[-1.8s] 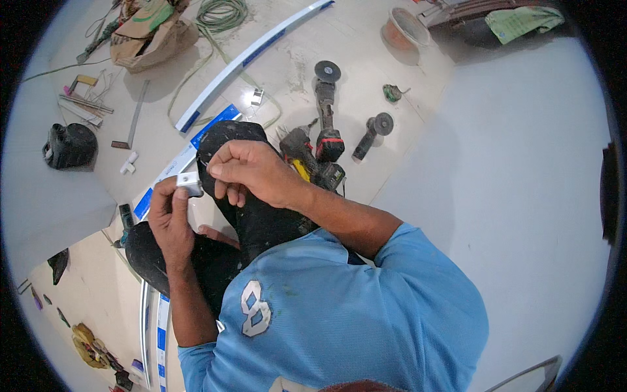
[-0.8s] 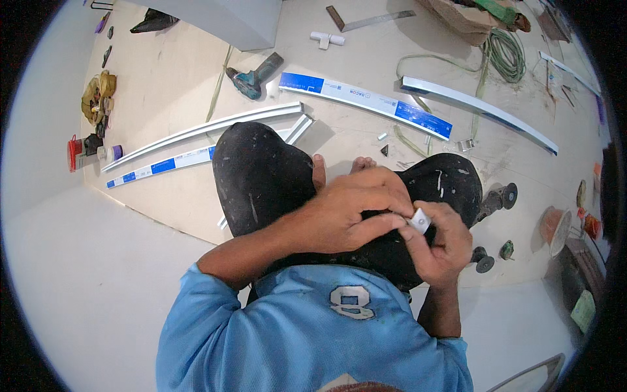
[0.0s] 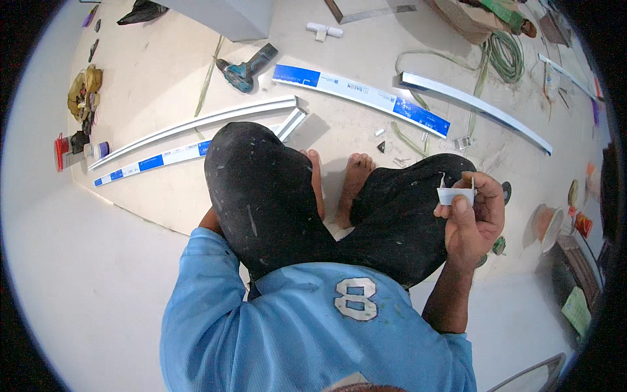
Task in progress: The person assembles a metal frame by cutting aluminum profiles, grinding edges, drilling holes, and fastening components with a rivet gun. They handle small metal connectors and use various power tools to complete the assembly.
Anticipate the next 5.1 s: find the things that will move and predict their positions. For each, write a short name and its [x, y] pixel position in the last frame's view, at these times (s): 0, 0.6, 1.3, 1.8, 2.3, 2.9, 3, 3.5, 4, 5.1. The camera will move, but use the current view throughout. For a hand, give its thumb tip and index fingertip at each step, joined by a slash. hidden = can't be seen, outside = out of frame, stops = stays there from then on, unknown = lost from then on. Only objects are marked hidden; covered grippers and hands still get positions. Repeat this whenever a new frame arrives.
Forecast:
small aluminum bracket: [456, 195] [460, 175] [471, 181] [481, 193] hidden hidden hidden hidden hidden hidden
short aluminum profile with blue and white film: [291, 124] [198, 95] [222, 123] [234, 120] [271, 100] [249, 109] [259, 99] [221, 224] [231, 175] [224, 86]
aluminum box profile with blue and white film: [483, 105] [483, 105] [483, 105] [483, 105] [483, 105] [490, 93] [498, 77] [517, 91] [492, 96] [443, 36]
left hand: [275, 150]/[268, 136] [217, 97]/[231, 66] [250, 135]/[288, 105] [251, 130]/[284, 95] [272, 126]/[267, 40] [284, 122]/[253, 47] [322, 110]/[275, 4] [286, 164]/[239, 22] outside outside
right hand: [459, 198]/[467, 175] [465, 180]/[473, 158] [477, 184]/[482, 164] [499, 198]/[494, 177] [449, 118]/[453, 120] [456, 84]/[459, 61] [488, 77]/[487, 45] [579, 191]/[555, 41] [497, 105]/outside [429, 59]/outside

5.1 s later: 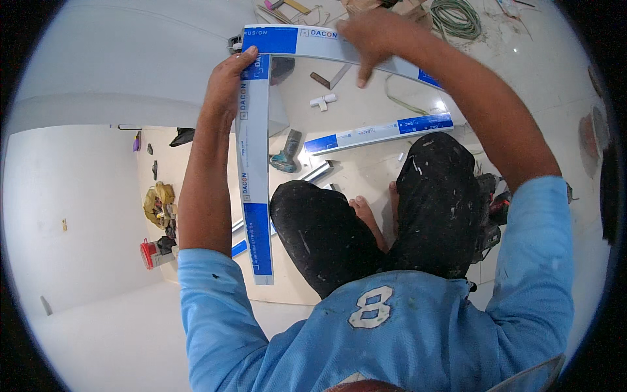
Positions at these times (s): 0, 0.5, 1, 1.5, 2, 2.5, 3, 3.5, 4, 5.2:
small aluminum bracket: hidden hidden hidden hidden hidden hidden hidden hidden [414, 59] [322, 196]
short aluminum profile with blue and white film: [254, 162] [250, 182] [238, 201] [238, 198] [255, 196] [254, 195] [257, 194] [250, 205] [268, 222] [287, 248]
aluminum box profile with blue and white film: [377, 54] [364, 54] [358, 51] [351, 47] [400, 49] [417, 84] [432, 91] [438, 101] [451, 98] [451, 98]
left hand: [253, 48]/[263, 61] [233, 61]/[248, 70] [211, 89]/[229, 93] [206, 94]/[225, 94] [235, 106]/[256, 106] [260, 190]/[272, 147] [271, 210]/[269, 156] [264, 213]/[269, 159] [281, 237]/[290, 160] [307, 233]/[309, 191]
right hand: [370, 80]/[347, 34] [373, 69]/[352, 45] [346, 70]/[333, 57] [319, 60]/[303, 50] [368, 66]/[357, 58] [403, 92]/[393, 82] [412, 96]/[406, 87] [420, 108]/[413, 98] [397, 49]/[396, 56] [328, 185]/[317, 154]

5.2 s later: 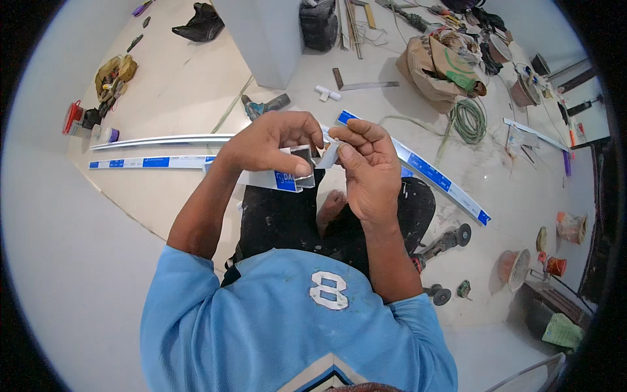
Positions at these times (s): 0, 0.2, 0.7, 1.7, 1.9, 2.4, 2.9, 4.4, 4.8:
small aluminum bracket: [329, 154] [338, 144] [344, 142] [359, 150] [363, 150] [384, 145] [387, 148] [396, 155] [408, 180]
short aluminum profile with blue and white film: [266, 177] [244, 168] [236, 177] [247, 179] [247, 179] [300, 161] [244, 188] stops
left hand: [308, 173]/[319, 143] [322, 162]/[323, 145] [326, 153]/[332, 142] [338, 161]/[341, 151] [343, 164]/[348, 151] [316, 128]/[316, 108] [260, 110]/[258, 113] [375, 149]/[381, 142] [398, 182]/[411, 169]
right hand: [343, 149]/[350, 122] [353, 139]/[363, 115] [355, 151]/[359, 130] [364, 156]/[364, 138] [366, 159]/[366, 138] [379, 153]/[382, 143] [384, 157]/[387, 146] [410, 154]/[413, 157] [419, 184]/[423, 183]

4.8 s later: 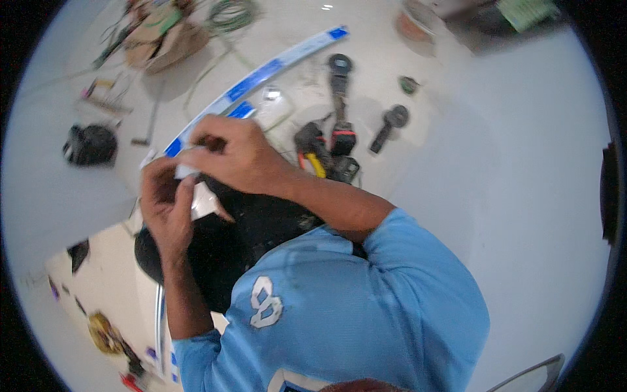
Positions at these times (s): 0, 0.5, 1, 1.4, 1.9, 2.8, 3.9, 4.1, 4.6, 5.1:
small aluminum bracket: [186, 168] [188, 157] [173, 162] [150, 168] [143, 181] [147, 180] [162, 171] [165, 170] [156, 174] [149, 182]
large angle grinder with red battery: [341, 105] [341, 105] [339, 94] [254, 95] [187, 156] [176, 171] [154, 188] [163, 186] [143, 196] [128, 205]
left hand: [187, 178]/[177, 160] [183, 166]/[193, 161] [168, 171]/[175, 167] [140, 177]/[154, 175] [130, 187]/[147, 185] [135, 188]/[152, 182] [163, 178]/[179, 177] [154, 177]/[168, 175] [143, 183]/[159, 184] [135, 188]/[152, 188]
right hand: [191, 157]/[196, 147] [341, 86]/[358, 90] [338, 101]/[344, 98] [294, 105]/[296, 86] [260, 141]/[255, 108] [265, 142]/[256, 109] [257, 142]/[255, 106] [262, 142]/[261, 105] [257, 143]/[256, 109] [254, 140]/[253, 111]

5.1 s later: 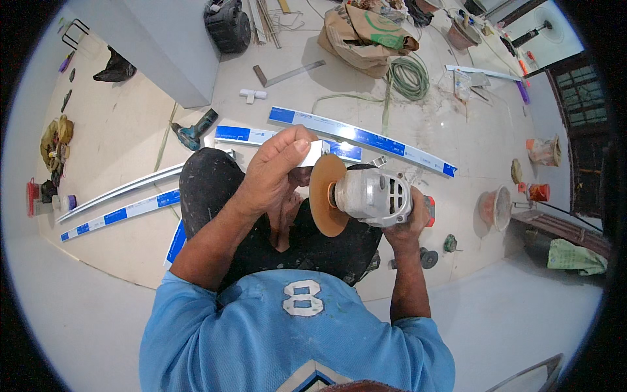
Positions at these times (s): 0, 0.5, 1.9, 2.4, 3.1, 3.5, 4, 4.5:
small aluminum bracket: [316, 152] [324, 155] [264, 142] [279, 138] [302, 148] [295, 144] [288, 149] [290, 157]
large angle grinder with red battery: [379, 198] [377, 207] [452, 180] [460, 200] [416, 201] stops
small dark gray angle grinder: [422, 259] [422, 259] [422, 259] [422, 259] [428, 249] [442, 195] [351, 189] [333, 193]
left hand: [301, 139]/[308, 155] [314, 149]/[315, 162] [260, 133]/[262, 142] [278, 122]/[275, 139] [288, 130]/[298, 145] [283, 128]/[283, 149] [274, 137]/[281, 151] [276, 147]/[281, 160]
right hand: [377, 202]/[401, 189] [376, 201]/[401, 190] [416, 194]/[414, 195] [419, 193]/[412, 194] [413, 244]/[413, 244] [454, 199]/[438, 180] [347, 223]/[350, 199] [335, 232]/[339, 205]

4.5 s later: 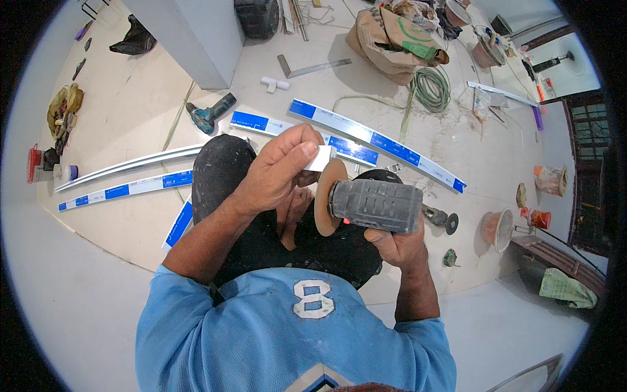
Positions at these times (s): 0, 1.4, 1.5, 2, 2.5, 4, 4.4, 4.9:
small aluminum bracket: [322, 158] [325, 159] [326, 160] [328, 164] [327, 166] [312, 150] [302, 134] [326, 172]
small dark gray angle grinder: [374, 205] [397, 224] [380, 217] [382, 212] [382, 213] [465, 233] [436, 271] [409, 272]
left hand: [310, 146]/[311, 159] [319, 147]/[322, 163] [315, 145]/[321, 159] [320, 146]/[320, 163] [319, 148]/[316, 164] [300, 131]/[309, 148] [295, 145]/[306, 129] [319, 161]/[332, 165]
right hand: [356, 239]/[362, 211] [368, 259]/[377, 216] [354, 252]/[367, 214] [360, 244]/[373, 207] [360, 243]/[377, 203] [476, 239]/[468, 219] [432, 265]/[429, 262] [409, 267]/[407, 266]

